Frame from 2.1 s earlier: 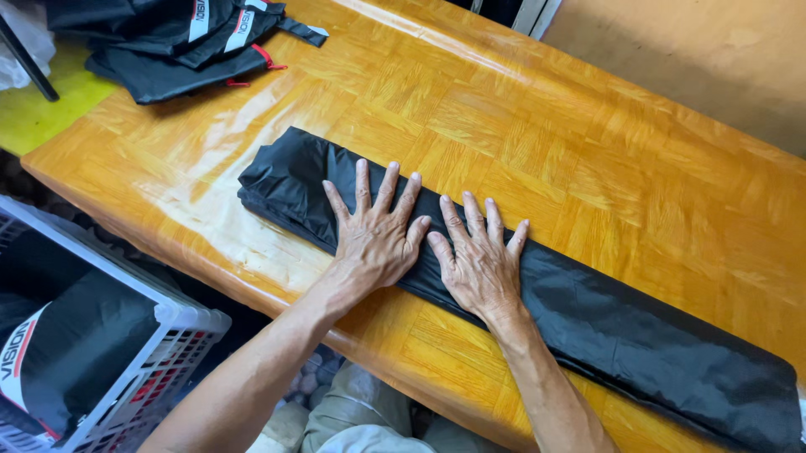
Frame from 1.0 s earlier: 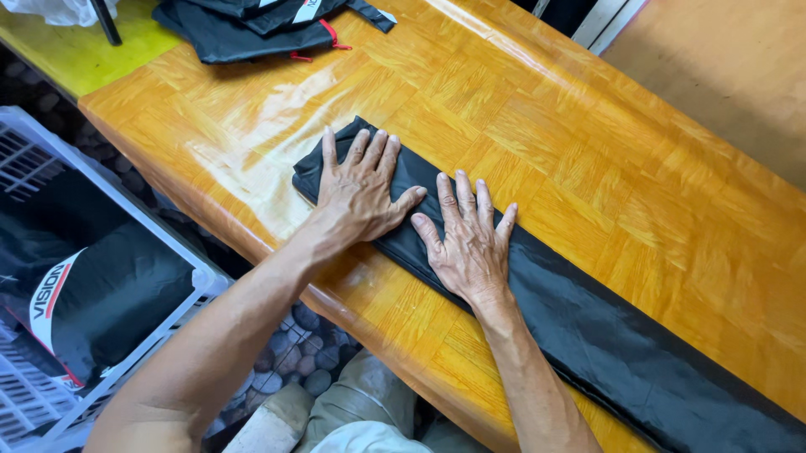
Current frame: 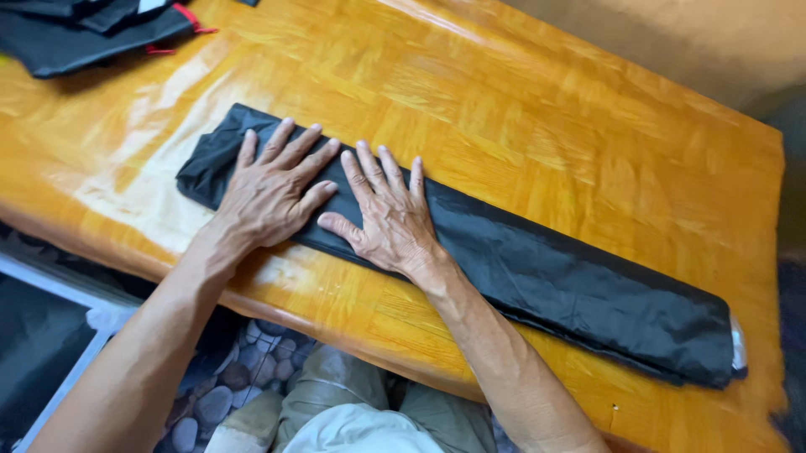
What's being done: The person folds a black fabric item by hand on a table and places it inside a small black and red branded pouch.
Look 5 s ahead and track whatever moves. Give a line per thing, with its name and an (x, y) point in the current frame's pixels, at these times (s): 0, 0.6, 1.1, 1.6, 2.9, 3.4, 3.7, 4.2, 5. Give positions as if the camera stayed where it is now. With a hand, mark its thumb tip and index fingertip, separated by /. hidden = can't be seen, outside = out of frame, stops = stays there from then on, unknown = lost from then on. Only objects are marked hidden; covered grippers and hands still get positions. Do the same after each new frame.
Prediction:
black folded fabric cover: (453, 239) (456, 237) (425, 231) (451, 248) (453, 243) (434, 240) (443, 242) (422, 237) (437, 242)
left hand: (333, 194)/(338, 148) (469, 243)/(475, 201) (480, 274)/(476, 211) (546, 317)/(563, 257) (613, 349)/(636, 293) (618, 348)/(633, 292) (619, 348)/(634, 292) (613, 352)/(625, 284) (572, 326)/(583, 269)
right hand: (322, 227)/(346, 163) (441, 266)/(476, 208) (543, 294)/(581, 248) (621, 305)/(652, 270) (635, 214)/(646, 186) (804, 245)/(749, 224) (643, 296)/(684, 284) (618, 291)/(634, 262) (638, 300)/(668, 289)

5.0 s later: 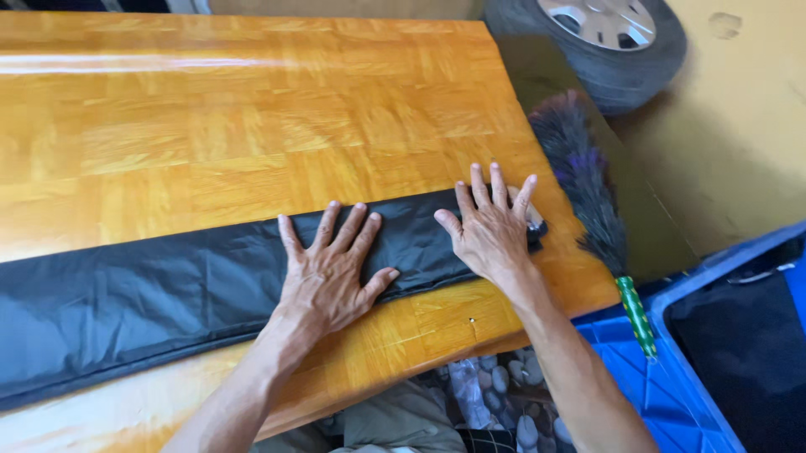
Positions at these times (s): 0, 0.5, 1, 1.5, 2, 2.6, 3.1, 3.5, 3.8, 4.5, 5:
black folded fabric cover: (233, 287) (215, 286) (239, 284) (231, 289) (247, 285) (248, 283) (241, 290) (225, 295) (252, 286) (239, 288) (214, 303)
left hand: (395, 279)/(381, 224) (324, 272)/(303, 226) (289, 279)/(277, 233) (215, 292)/(187, 249) (142, 315)/(108, 271) (56, 323)/(13, 280) (10, 322)/outside outside outside (120, 327)/(86, 275) (295, 315)/(286, 255)
right hand: (439, 220)/(460, 194) (342, 248)/(349, 205) (280, 262)/(283, 221) (215, 293)/(231, 235) (179, 302)/(180, 250) (101, 318)/(104, 258) outside/(4, 289) outside outside/(10, 288) (277, 299)/(283, 235) (344, 285)/(353, 223)

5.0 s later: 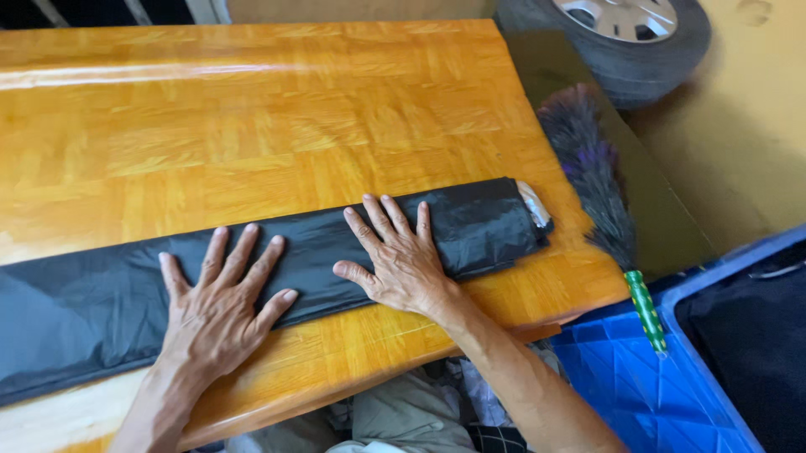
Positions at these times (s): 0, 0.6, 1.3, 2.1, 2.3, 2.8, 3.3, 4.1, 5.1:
black folded fabric cover: (214, 292) (260, 288) (248, 278) (233, 289) (234, 287) (242, 290) (189, 296) (187, 297) (166, 297)
left hand: (291, 305)/(282, 247) (426, 265)/(421, 221) (427, 264)/(438, 225) (421, 263)/(431, 223) (420, 263)/(431, 222) (420, 265)/(427, 221) (361, 178)/(388, 174) (376, 210)/(387, 186) (357, 231)/(366, 209)
right hand: (338, 277)/(348, 217) (422, 243)/(431, 197) (516, 208)/(528, 220) (468, 254)/(499, 229) (484, 243)/(524, 219) (445, 244)/(465, 225) (435, 278)/(400, 232) (363, 240)/(384, 201) (362, 246)/(375, 206)

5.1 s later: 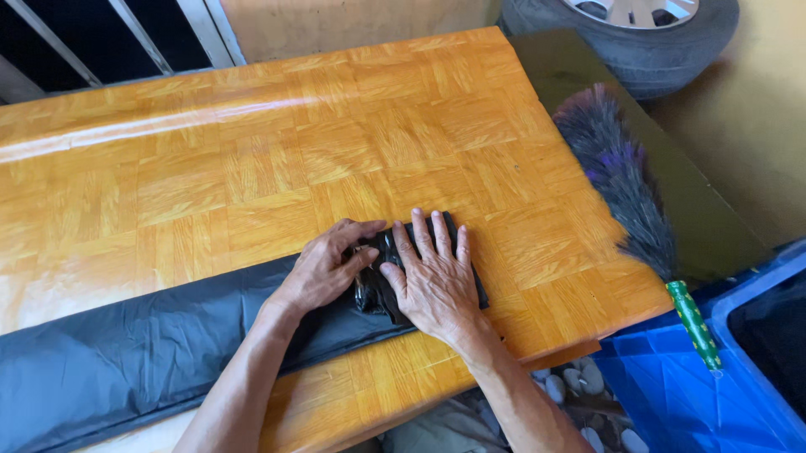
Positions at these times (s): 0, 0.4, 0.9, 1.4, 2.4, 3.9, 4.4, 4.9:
black folded fabric cover: (201, 340) (208, 335) (222, 336) (265, 321) (229, 333) (239, 325) (234, 328) (213, 340)
left hand: (379, 261)/(387, 237) (395, 255)/(393, 226) (388, 187)/(461, 220) (481, 273)/(472, 229) (460, 258)/(469, 256) (417, 273)/(415, 250) (422, 276)/(425, 249) (385, 260)/(396, 232)
right hand: (385, 275)/(396, 233) (395, 269)/(403, 227) (462, 213)/(431, 202) (558, 188)/(501, 184) (491, 210)/(479, 214) (540, 256)/(540, 229) (495, 284)/(487, 263) (387, 265)/(405, 225)

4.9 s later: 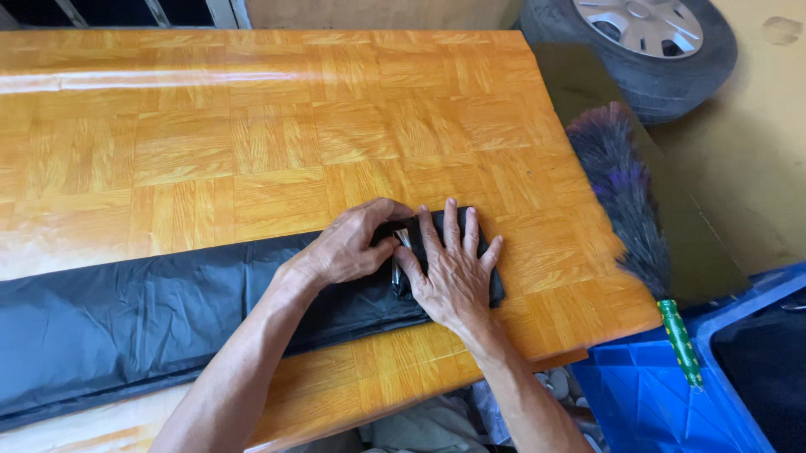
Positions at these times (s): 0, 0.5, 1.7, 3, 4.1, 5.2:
black folded fabric cover: (214, 315) (216, 312) (191, 316) (113, 335) (156, 324) (234, 295)
left hand: (400, 250)/(414, 224) (396, 294)/(405, 247) (385, 262)/(400, 265) (349, 174)/(318, 247) (337, 241)/(338, 232) (396, 271)/(391, 228)
right hand: (402, 255)/(421, 218) (402, 257)/(423, 218) (457, 267)/(494, 227) (394, 312)/(383, 253) (335, 278)/(349, 230) (408, 264)/(424, 224)

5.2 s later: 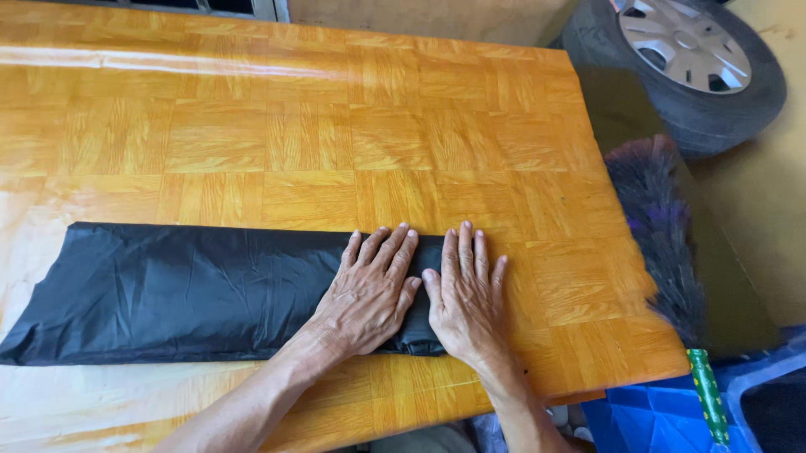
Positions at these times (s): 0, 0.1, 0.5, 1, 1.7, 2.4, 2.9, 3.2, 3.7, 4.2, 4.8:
black folded fabric cover: (252, 296) (243, 294) (255, 296) (266, 298) (270, 297) (259, 300) (267, 298) (273, 302) (269, 300) (255, 298) (259, 299)
left hand: (419, 290)/(418, 243) (420, 292)/(426, 241) (422, 304)/(426, 250) (402, 286)/(397, 238) (421, 349)/(431, 322) (440, 359)/(420, 350) (452, 368)/(453, 342) (443, 442)/(459, 405) (411, 329)/(413, 278) (410, 331)/(410, 281) (408, 336)/(408, 286)
right hand: (430, 281)/(450, 241) (425, 283)/(445, 241) (441, 347)/(486, 270) (393, 378)/(435, 279) (436, 356)/(454, 278) (473, 352)/(455, 279) (472, 355)/(444, 284) (468, 347)/(428, 286) (453, 356)/(424, 291) (411, 299)/(445, 250) (429, 302)/(464, 256)

